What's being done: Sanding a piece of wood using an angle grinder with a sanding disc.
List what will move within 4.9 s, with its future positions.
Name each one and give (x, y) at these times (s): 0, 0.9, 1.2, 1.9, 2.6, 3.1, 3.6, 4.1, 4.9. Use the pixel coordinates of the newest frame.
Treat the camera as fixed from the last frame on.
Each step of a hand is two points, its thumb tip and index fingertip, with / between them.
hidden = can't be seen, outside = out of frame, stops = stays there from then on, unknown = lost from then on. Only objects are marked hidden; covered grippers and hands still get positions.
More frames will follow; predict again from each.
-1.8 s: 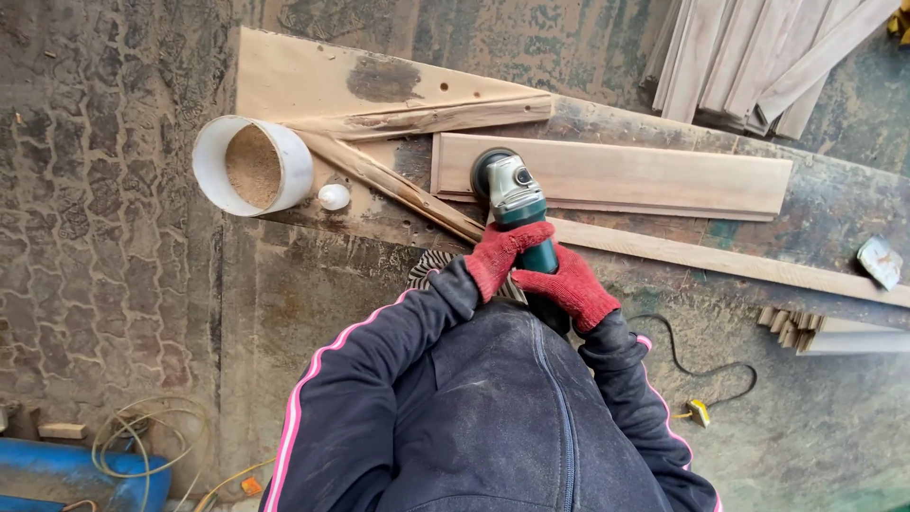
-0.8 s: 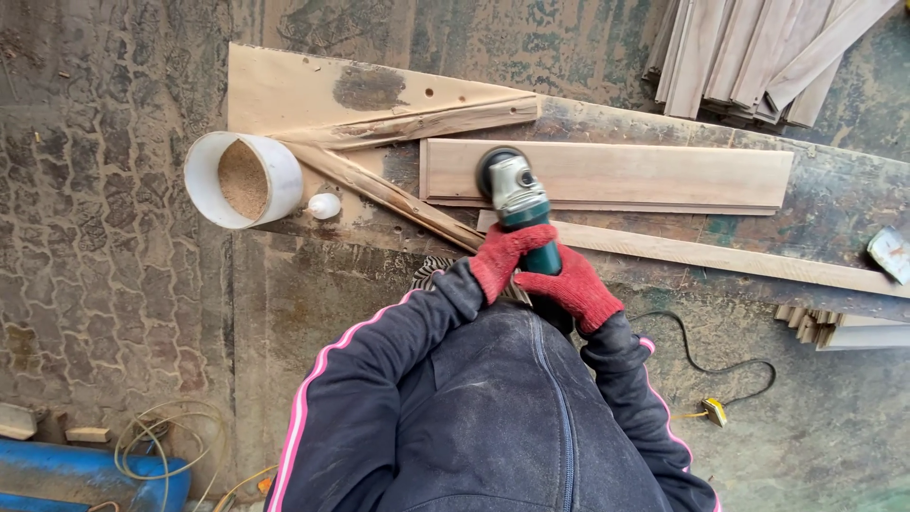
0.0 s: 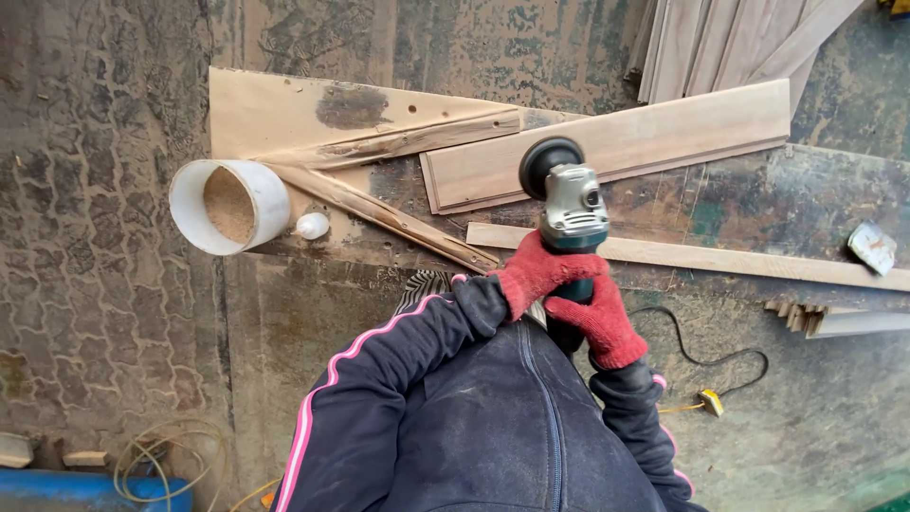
teal and silver angle grinder: (573, 236) outside outside outside (696, 388) (525, 251) (528, 237) (508, 231) (455, 230)
wide grooved wooden plank: (609, 146) (584, 150) (610, 160) (566, 201) (551, 186) stops
left hand: (609, 267)/(591, 241) (730, 131)/(741, 77) (761, 183)/(761, 148) (756, 258)/(776, 238) (673, 437)/(700, 406) (553, 289)/(548, 268) (551, 264)/(540, 245) (536, 250)/(527, 236) (486, 231)/(481, 226)
right hand: (542, 313)/(559, 287) (687, 504)/(719, 487) outside outside/(704, 511) (626, 410)/(643, 391) (483, 323)/(519, 304) (486, 306)/(520, 292) (475, 303)/(509, 279) (435, 313)/(470, 278)

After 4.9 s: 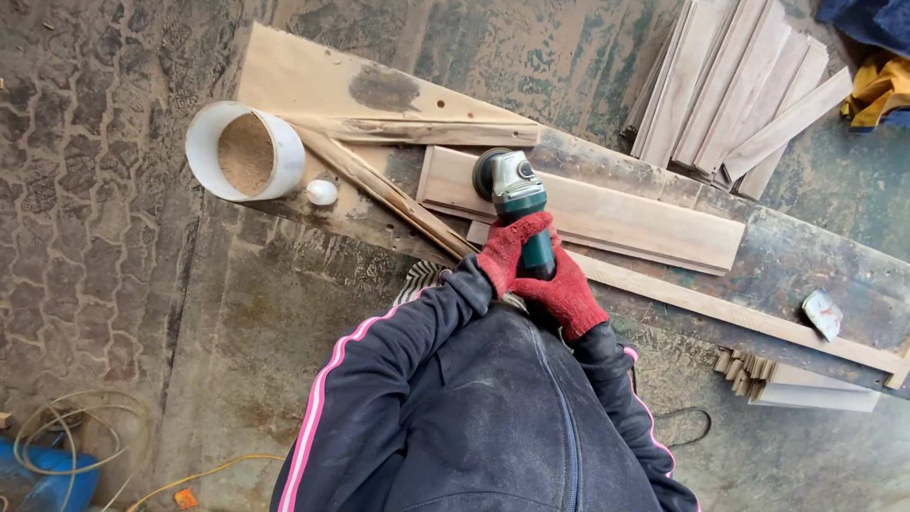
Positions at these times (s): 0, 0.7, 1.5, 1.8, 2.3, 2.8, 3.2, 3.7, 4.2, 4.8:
teal and silver angle grinder: (520, 209) (602, 224) (456, 216) (472, 213) (579, 221) (604, 241) (516, 232) (474, 228) (602, 245) (546, 240)
left hand: (550, 214)/(538, 214) (624, 238)/(608, 231) (482, 215)/(476, 215) (496, 214)/(492, 214) (604, 234)/(589, 227) (627, 259)/(612, 252) (545, 242)/(536, 237) (511, 230)/(499, 227) (623, 265)/(607, 256) (576, 258)/(568, 250)
right hand: (495, 283)/(525, 259) (555, 292)/(584, 281) (447, 303)/(478, 273) (458, 298)/(487, 270) (538, 295)/(569, 279) (557, 307)/(587, 291) (496, 312)/(524, 281) (467, 310)/(496, 274) (556, 311)/(586, 296) (516, 316)/(544, 290)

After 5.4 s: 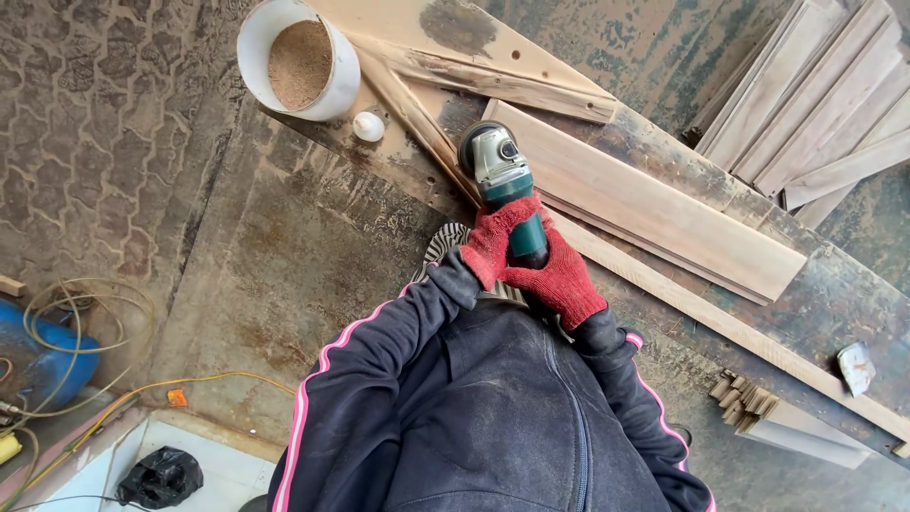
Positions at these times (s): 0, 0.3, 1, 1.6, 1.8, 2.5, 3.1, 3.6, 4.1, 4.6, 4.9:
teal and silver angle grinder: (508, 189) (567, 197) (638, 211) (546, 156) (608, 178) (670, 234) (605, 206) (743, 267) (704, 266) (620, 230) (682, 261)
left hand: (542, 201)/(529, 195) (599, 212)/(587, 205) (663, 231)/(649, 225) (571, 168)/(565, 168) (635, 196)/(623, 193) (697, 260)/(674, 250) (637, 225)/(619, 217) (773, 298)/(744, 280) (745, 302)/(703, 280) (655, 254)/(623, 238) (709, 294)/(686, 278)
right hand: (484, 274)/(523, 238) (535, 278)/(569, 255) (582, 275)/(613, 266) (522, 233)/(558, 206) (570, 250)/(599, 233) (608, 289)/(635, 281) (577, 275)/(603, 252) (682, 318)/(699, 312) (644, 321)/(664, 312) (584, 295)/(610, 279) (624, 310)/(646, 307)

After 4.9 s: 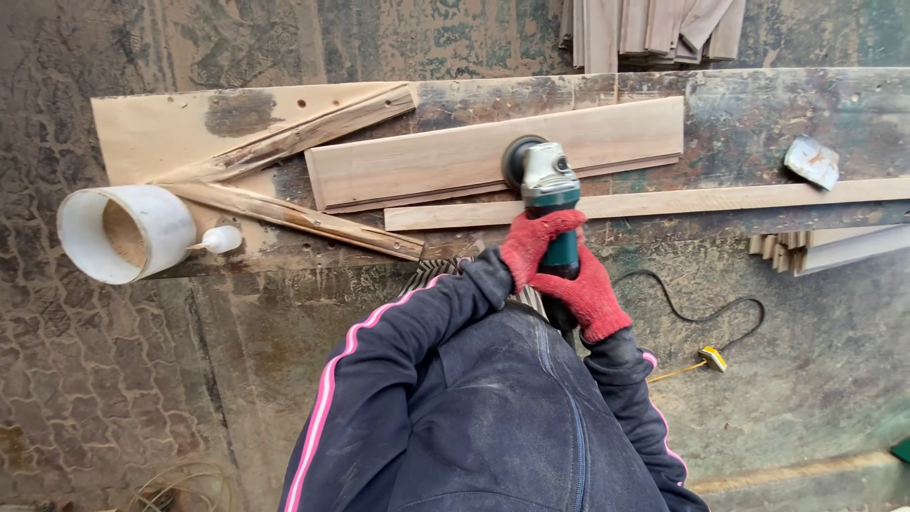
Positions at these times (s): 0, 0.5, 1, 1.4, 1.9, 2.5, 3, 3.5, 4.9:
teal and silver angle grinder: (550, 201) (560, 196) (626, 177) (702, 218) (745, 219) (718, 181) (671, 191) (667, 199) (736, 165)
wide grooved wooden plank: (496, 155) (496, 155) (525, 148) (615, 143) (641, 141) (634, 140) stops
left hand: (585, 218)/(569, 209) (521, 205)/(536, 204) (426, 145)/(418, 128) (525, 133)/(524, 114) (545, 133)/(538, 112) (528, 133)/(516, 112) (521, 133)/(517, 111) (518, 129)/(518, 109) (506, 134)/(510, 120)
right hand: (522, 278)/(552, 257) (523, 260)/(554, 233) (578, 227)/(613, 215) (641, 251)/(673, 243) (685, 250)/(714, 244) (665, 212)/(695, 214) (621, 226)/(654, 220) (618, 236)/(649, 225) (680, 206)/(709, 193)

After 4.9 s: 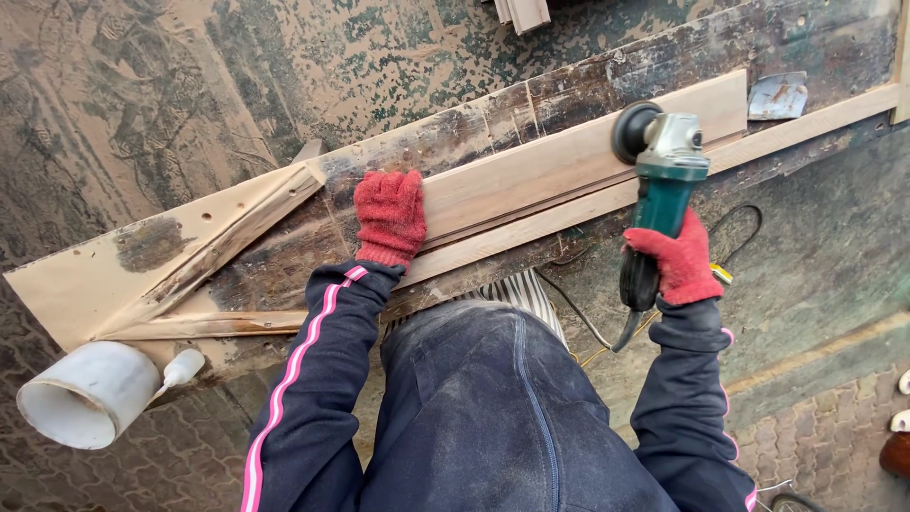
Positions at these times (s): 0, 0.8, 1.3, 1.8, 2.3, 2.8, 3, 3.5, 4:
teal and silver angle grinder: (667, 179) (493, 239) (575, 203) (725, 154) (676, 178) (577, 230) (543, 239) (552, 223) (640, 191)
left hand: (421, 191)/(419, 177) (406, 181)/(405, 165) (418, 188)/(415, 176) (418, 191)/(414, 175) (420, 189)/(415, 174) (418, 187)/(415, 171) (417, 186)/(414, 166) (423, 190)/(421, 177) (427, 190)/(426, 178)
right hand: (614, 237)/(646, 210) (489, 301)/(514, 249) (538, 262)/(569, 231) (687, 213)/(701, 188) (634, 238)/(658, 202) (537, 290)/(570, 255) (514, 301)/(546, 260) (525, 288)/(554, 246) (594, 253)/(627, 216)

